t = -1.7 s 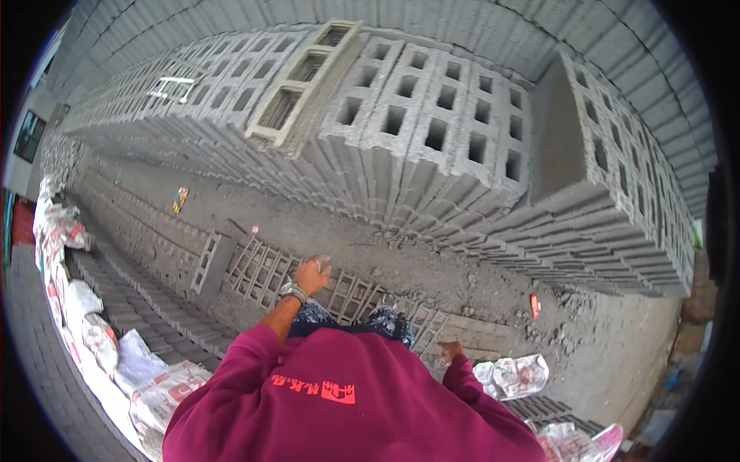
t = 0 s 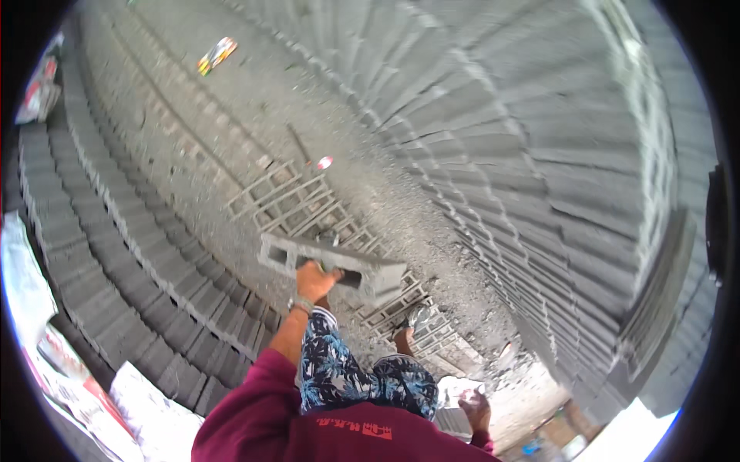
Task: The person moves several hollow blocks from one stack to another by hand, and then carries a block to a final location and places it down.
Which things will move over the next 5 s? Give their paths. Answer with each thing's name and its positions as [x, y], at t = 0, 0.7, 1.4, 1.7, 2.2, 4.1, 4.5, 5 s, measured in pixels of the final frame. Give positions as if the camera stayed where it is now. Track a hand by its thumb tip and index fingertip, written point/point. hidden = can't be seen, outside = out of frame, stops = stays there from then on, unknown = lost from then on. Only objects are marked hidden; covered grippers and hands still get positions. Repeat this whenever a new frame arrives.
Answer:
gray hollow concrete block: [331, 268] [548, 426] [611, 433] [632, 405] [656, 364] [659, 337] [655, 332] [655, 332]
left hand: [340, 272]/[322, 278] [539, 425]/[532, 420] [600, 437]/[608, 428] [621, 405]/[628, 395] [649, 364]/[658, 349] [631, 379]/[656, 344] [474, 344]/[478, 326] [360, 376]/[355, 373]
right hand: [462, 401]/[477, 389] [500, 445]/[534, 417] [554, 428]/[561, 434] [583, 401]/[577, 426] [626, 361]/[619, 390] [622, 377]/[617, 379] [508, 372]/[498, 370] [502, 352]/[499, 348]

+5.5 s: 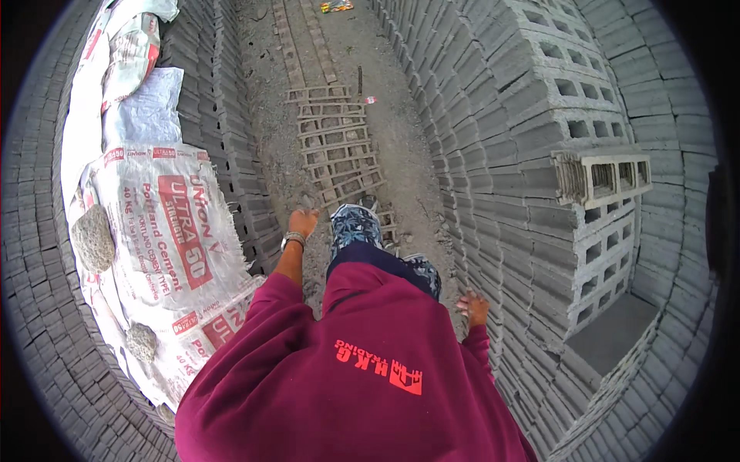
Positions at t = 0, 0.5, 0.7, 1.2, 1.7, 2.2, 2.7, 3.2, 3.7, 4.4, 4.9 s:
bunch of ladder-shaped block mold frames: [378, 300] [378, 300] [378, 300] [378, 300] [378, 300] [382, 311] [381, 303] [375, 292] [370, 290] [361, 298] [318, 276]
left hand: [314, 210]/[311, 217] [313, 278]/[315, 278] [362, 335]/[364, 334] [361, 385]/[361, 383] [357, 324]/[353, 325] [357, 311]/[350, 309] [353, 302]/[348, 303] [346, 284]/[339, 280] [347, 291]/[340, 287] [355, 318]/[354, 316] [325, 287]/[321, 286]
right hand: [470, 287]/[467, 289] [469, 208]/[472, 206] [455, 221]/[457, 217] [461, 282]/[463, 279] [409, 315]/[409, 312] [396, 332]/[398, 328] [396, 326]/[397, 323] [394, 321]/[396, 318] [393, 318]/[394, 315] [419, 287]/[418, 287] [343, 261]/[346, 259]

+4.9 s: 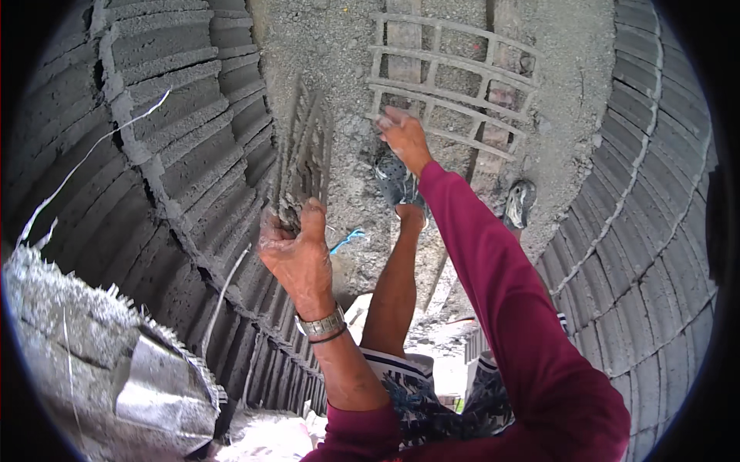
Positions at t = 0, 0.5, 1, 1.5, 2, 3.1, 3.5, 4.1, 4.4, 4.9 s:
bunch of ladder-shaped block mold frames: [303, 156] [206, 93] [197, 87] [193, 82] [177, 105] outside outside outside outside hidden
bunch of ladder-shaped block mold frames: [451, 104] [454, 77] [452, 62] [450, 66] [509, 46] outside outside hidden hidden hidden
left hand: [317, 202]/[306, 193] [307, 184]/[301, 180] [308, 182]/[299, 178] [309, 179]/[304, 176] [342, 168]/[332, 176] [349, 124]/[339, 124] [345, 167]/[337, 165] [325, 395]/[325, 394] [340, 313]/[345, 318] [299, 324]/[306, 310]
right hand: [383, 117]/[390, 114] [372, 68]/[382, 69] [362, 38]/[375, 41] [346, 58]/[352, 58] [511, 35]/[508, 40] outside outside unknown

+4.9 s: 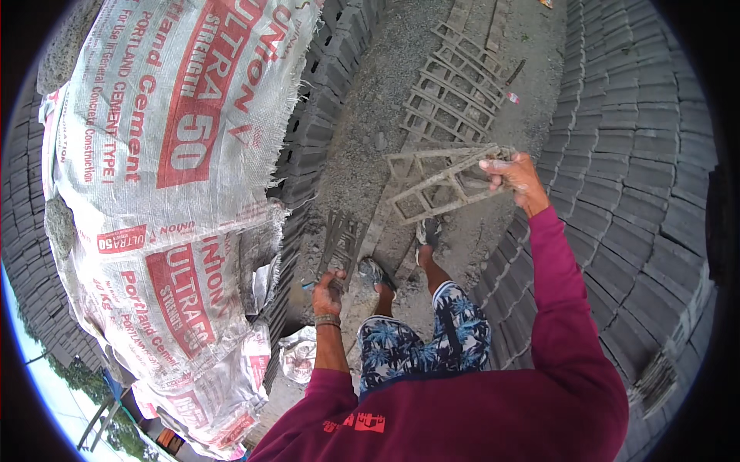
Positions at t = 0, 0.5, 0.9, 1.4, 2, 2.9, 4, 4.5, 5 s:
bunch of ladder-shaped block mold frames: [339, 248] [301, 325] [353, 242] [294, 334] [362, 265] [474, 258] [439, 316] [661, 340] hidden
bunch of ladder-shaped block mold frames: [445, 181] [599, 96] [413, 199] [598, 95] [434, 208] [494, 231] [450, 324] [661, 340] hidden
left hand: [330, 272]/[331, 271] [317, 308]/[318, 310] [348, 256]/[348, 253] [294, 321]/[296, 324] [365, 257]/[368, 256] [495, 276]/[485, 261] [477, 437]/[478, 411] outside/[561, 437] unknown
right hand: [485, 164]/[492, 168] [545, 111]/[565, 110] [435, 218]/[443, 204] [573, 114]/[582, 115] [424, 253]/[440, 224] [460, 271]/[476, 248] [411, 257]/[404, 250] [683, 274]/[681, 269] unknown

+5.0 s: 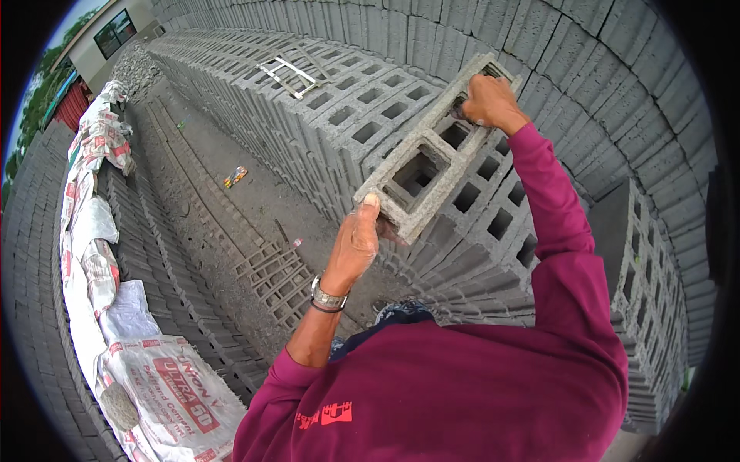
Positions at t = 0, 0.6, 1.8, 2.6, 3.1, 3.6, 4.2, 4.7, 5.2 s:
bunch of ladder-shaped block mold frames: [289, 295] [289, 295] [293, 301] [293, 297] [280, 283] [225, 244] [210, 271] [210, 284] [210, 284]
bunch of ladder-shaped block mold frames: [266, 263] [266, 263] [266, 263] [266, 263] [266, 263] [266, 263] [277, 271] [282, 273] [264, 261]
left hand: [367, 199]/[380, 231] [354, 199]/[359, 226] [293, 327]/[288, 334] [280, 317]/[276, 322] [274, 310]/[273, 313] [232, 295]/[234, 297] [225, 302]/[226, 303] stops
right hand: [469, 108]/[473, 102] [472, 114]/[485, 107] [332, 321]/[335, 320] [317, 310]/[317, 311] [315, 305]/[318, 307] [329, 292]/[331, 295] [254, 282]/[260, 281] [262, 299]/[268, 296] [238, 277]/[246, 277]

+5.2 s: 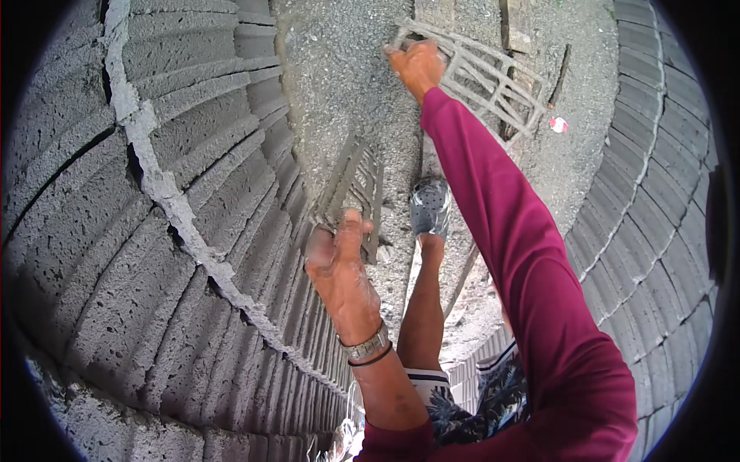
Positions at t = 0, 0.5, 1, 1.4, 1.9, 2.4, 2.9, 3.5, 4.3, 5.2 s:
bunch of ladder-shaped block mold frames: [350, 194] [359, 205] [479, 348] outside [573, 449] hidden [621, 417] hidden hidden outside
bunch of ladder-shaped block mold frames: [476, 79] [481, 111] [616, 266] [561, 354] [485, 393] outside [544, 397] outside [462, 449] [525, 417]
left hand: [346, 213]/[352, 218] [356, 234]/[352, 250] [484, 362]/[479, 350] [563, 461]/[563, 451] outside unknown
right hand: [385, 50]/[400, 63] [419, 140]/[440, 145] [630, 365]/[629, 352] [582, 410]/[582, 406] [486, 428]/[485, 427] outside [529, 448]/[528, 436] [487, 459]/[484, 457] [481, 460]/[476, 458] outside/[532, 447]

